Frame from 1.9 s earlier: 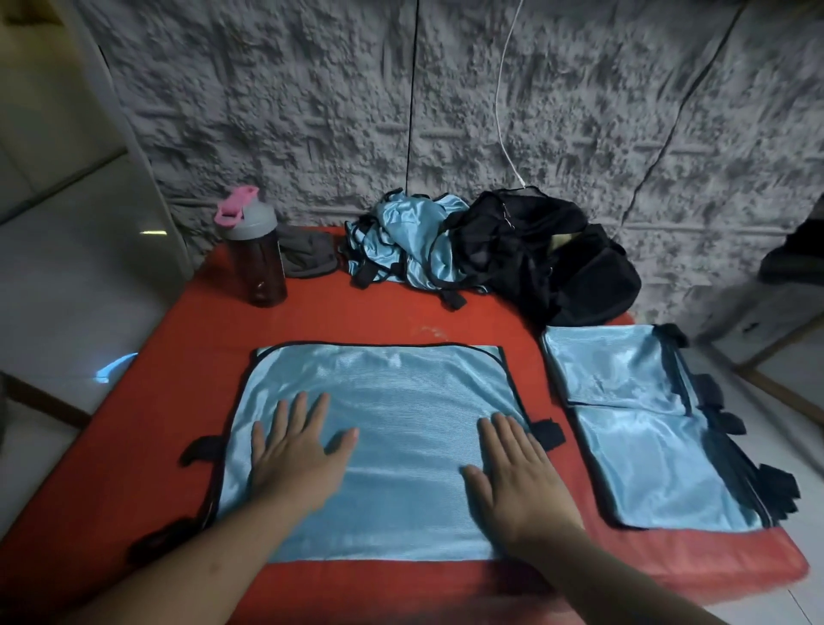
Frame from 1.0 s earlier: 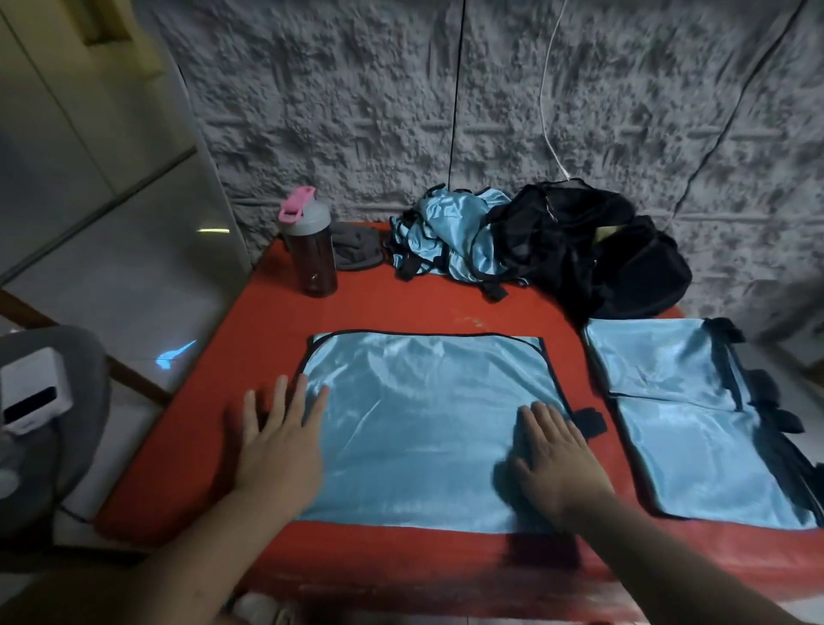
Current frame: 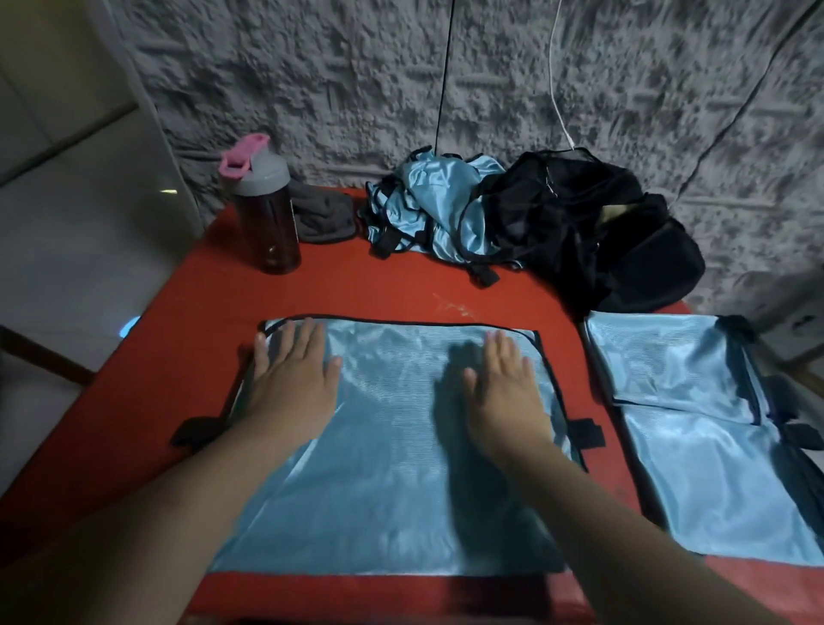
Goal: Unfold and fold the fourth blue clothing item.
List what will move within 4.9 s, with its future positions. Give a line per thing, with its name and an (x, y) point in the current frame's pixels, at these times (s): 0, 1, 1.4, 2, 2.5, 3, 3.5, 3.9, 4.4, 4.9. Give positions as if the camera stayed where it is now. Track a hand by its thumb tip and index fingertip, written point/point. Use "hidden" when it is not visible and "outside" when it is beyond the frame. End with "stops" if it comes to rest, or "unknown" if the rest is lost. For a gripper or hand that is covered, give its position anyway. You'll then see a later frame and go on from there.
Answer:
light blue satin vest with black trim: (397, 445) (397, 445) (397, 445) (387, 431) (372, 431) (396, 436) (468, 425) (486, 433) (491, 447) (491, 447)
left hand: (331, 355)/(315, 321) (305, 460)/(292, 405) (205, 498)/(181, 464) (218, 477)/(217, 461) (232, 485)/(218, 463) (309, 461)/(300, 440) (539, 457)/(527, 434) (581, 479)/(582, 455) (457, 418)/(472, 417) (476, 453)/(472, 391)
right hand: (472, 368)/(496, 333) (502, 497)/(528, 437) (380, 410)/(378, 410) (264, 358)/(271, 327) (266, 345)/(273, 343) (306, 321)/(301, 323) (513, 337)/(496, 335) (547, 355)/(532, 358) (497, 391)/(487, 355) (603, 481)/(587, 417)

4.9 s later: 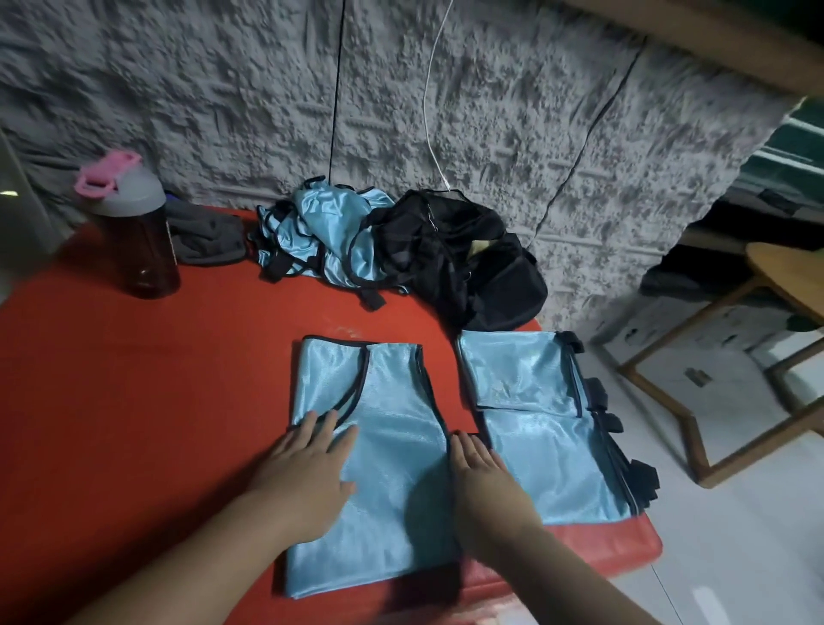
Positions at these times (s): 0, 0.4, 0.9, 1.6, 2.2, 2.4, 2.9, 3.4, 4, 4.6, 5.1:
left hand: (358, 469)/(356, 410) (352, 453)/(347, 409) (355, 447)/(342, 410) (347, 491)/(349, 450) (286, 463)/(293, 408) (317, 479)/(318, 439) (273, 489)/(291, 432) (257, 501)/(249, 435) (319, 378)/(320, 340) (273, 359)/(246, 331) (270, 405)/(269, 386)
right hand: (465, 480)/(457, 426) (384, 396)/(385, 353) (398, 377)/(418, 342) (418, 486)/(430, 434) (360, 464)/(376, 412) (336, 487)/(333, 434) (362, 498)/(382, 434) (392, 482)/(406, 420) (331, 393)/(343, 349) (326, 395)/(343, 359) (330, 428)/(321, 422)

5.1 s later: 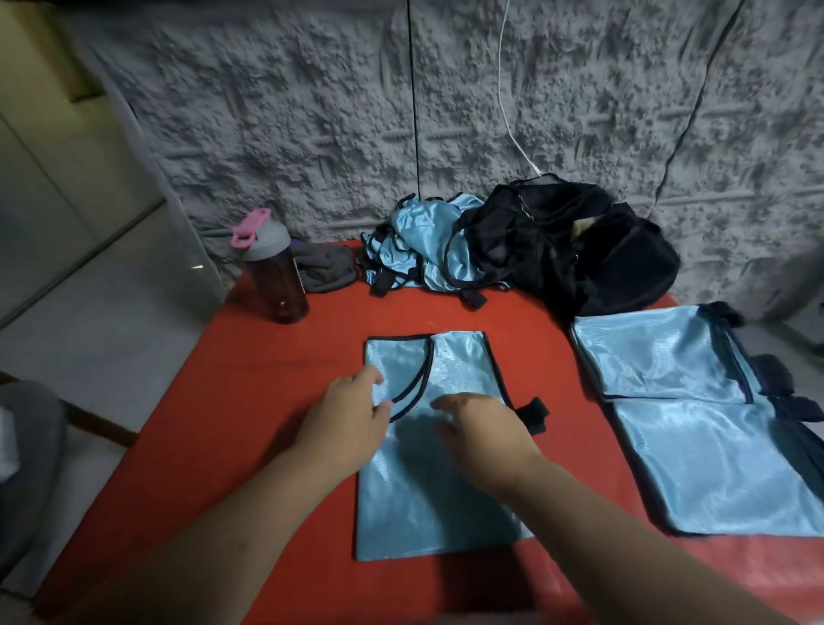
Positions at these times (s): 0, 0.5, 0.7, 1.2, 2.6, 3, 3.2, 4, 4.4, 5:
left hand: (388, 401)/(385, 384) (406, 534)/(398, 530) (395, 519)/(389, 537) (395, 499)/(380, 498) (371, 419)/(377, 398) (367, 399)/(364, 364) (354, 422)/(376, 380) (411, 420)/(424, 385) (424, 422)/(412, 405) (427, 427)/(424, 405)
right hand: (443, 420)/(435, 416) (482, 575)/(478, 489) (468, 580)/(480, 491) (526, 527)/(514, 508) (493, 393)/(481, 378) (493, 377)/(476, 360) (491, 374)/(473, 355) (436, 419)/(428, 379) (428, 421)/(454, 377) (442, 423)/(440, 384)

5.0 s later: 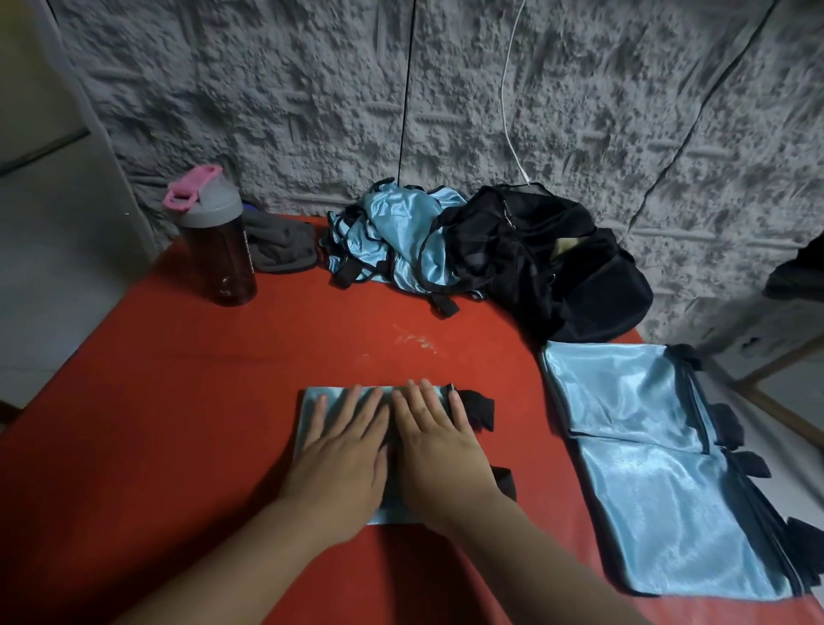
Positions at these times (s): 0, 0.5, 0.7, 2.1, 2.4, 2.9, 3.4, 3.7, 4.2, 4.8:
light blue satin vest with black trim: (389, 454) (389, 454) (389, 454) (380, 455) (377, 451) (383, 446) (541, 450) (665, 502) (669, 518) (697, 512)
left hand: (381, 451)/(379, 421) (372, 436)/(354, 383) (373, 437)/(352, 383) (320, 427)/(307, 444) (309, 435)/(294, 414) (309, 432)/(333, 435) (485, 471)/(496, 424) (628, 539)/(627, 484) (624, 555)/(629, 494) (522, 428)/(535, 399)
right hand: (399, 449)/(401, 400) (389, 450)/(438, 387) (390, 448)/(438, 387) (438, 434)/(443, 432) (441, 432)/(456, 439) (448, 432)/(449, 417) (626, 448)/(634, 434) (763, 501)/(773, 486) (769, 510)/(779, 504) (556, 381)/(567, 347)

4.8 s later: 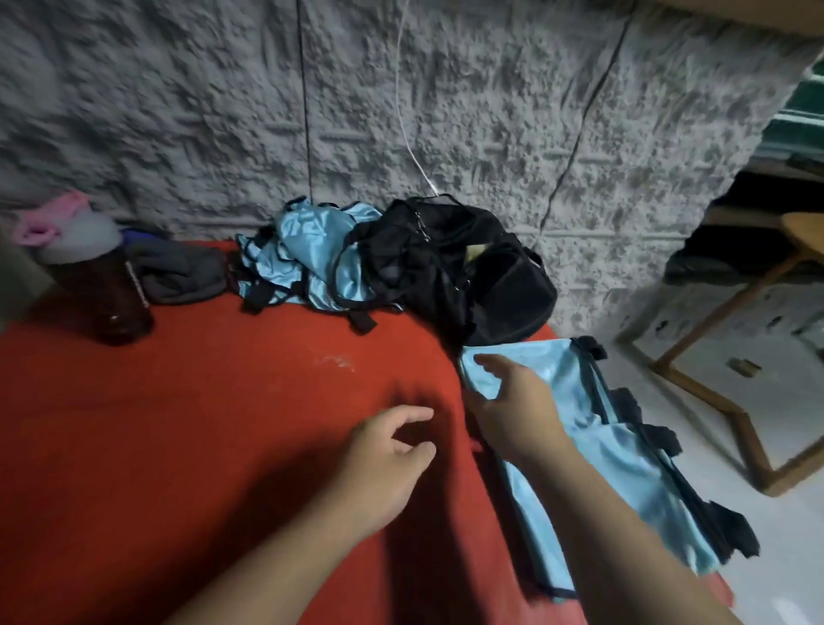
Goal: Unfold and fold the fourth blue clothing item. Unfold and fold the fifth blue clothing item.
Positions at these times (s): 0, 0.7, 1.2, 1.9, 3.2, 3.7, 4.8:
light blue satin vest with black trim: (317, 254) (316, 252) (313, 266) (304, 417) (318, 515) (325, 508) (307, 515)
left hand: (430, 442)/(441, 411) (231, 335)/(221, 313) (242, 335)/(230, 313) (297, 459)/(268, 388) (207, 443)/(174, 440) (203, 403)/(187, 403) (198, 413)/(185, 412)
right hand: (465, 390)/(476, 355) (296, 306)/(306, 291) (293, 331)/(299, 324) (337, 478)/(322, 461) (360, 452)/(373, 457) (412, 431)/(399, 432) (345, 394)/(358, 404)

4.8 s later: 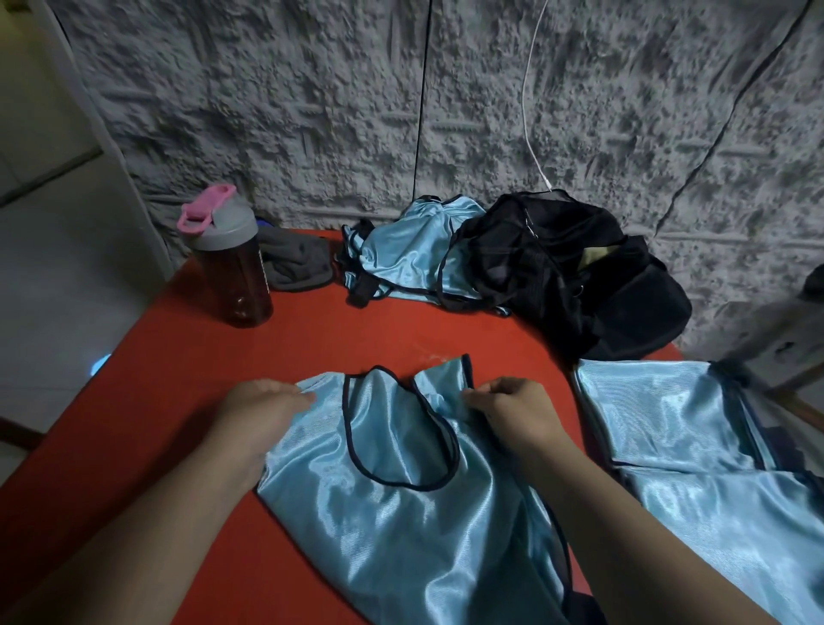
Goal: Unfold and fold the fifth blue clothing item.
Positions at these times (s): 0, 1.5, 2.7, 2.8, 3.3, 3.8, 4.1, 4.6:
light blue satin vest with black trim: (415, 515) outside hidden hidden (387, 459) (388, 441) stops
left hand: (316, 401)/(303, 398) (214, 353)/(238, 346) unknown
right hand: (459, 398)/(473, 410) (589, 341)/(579, 326) unknown

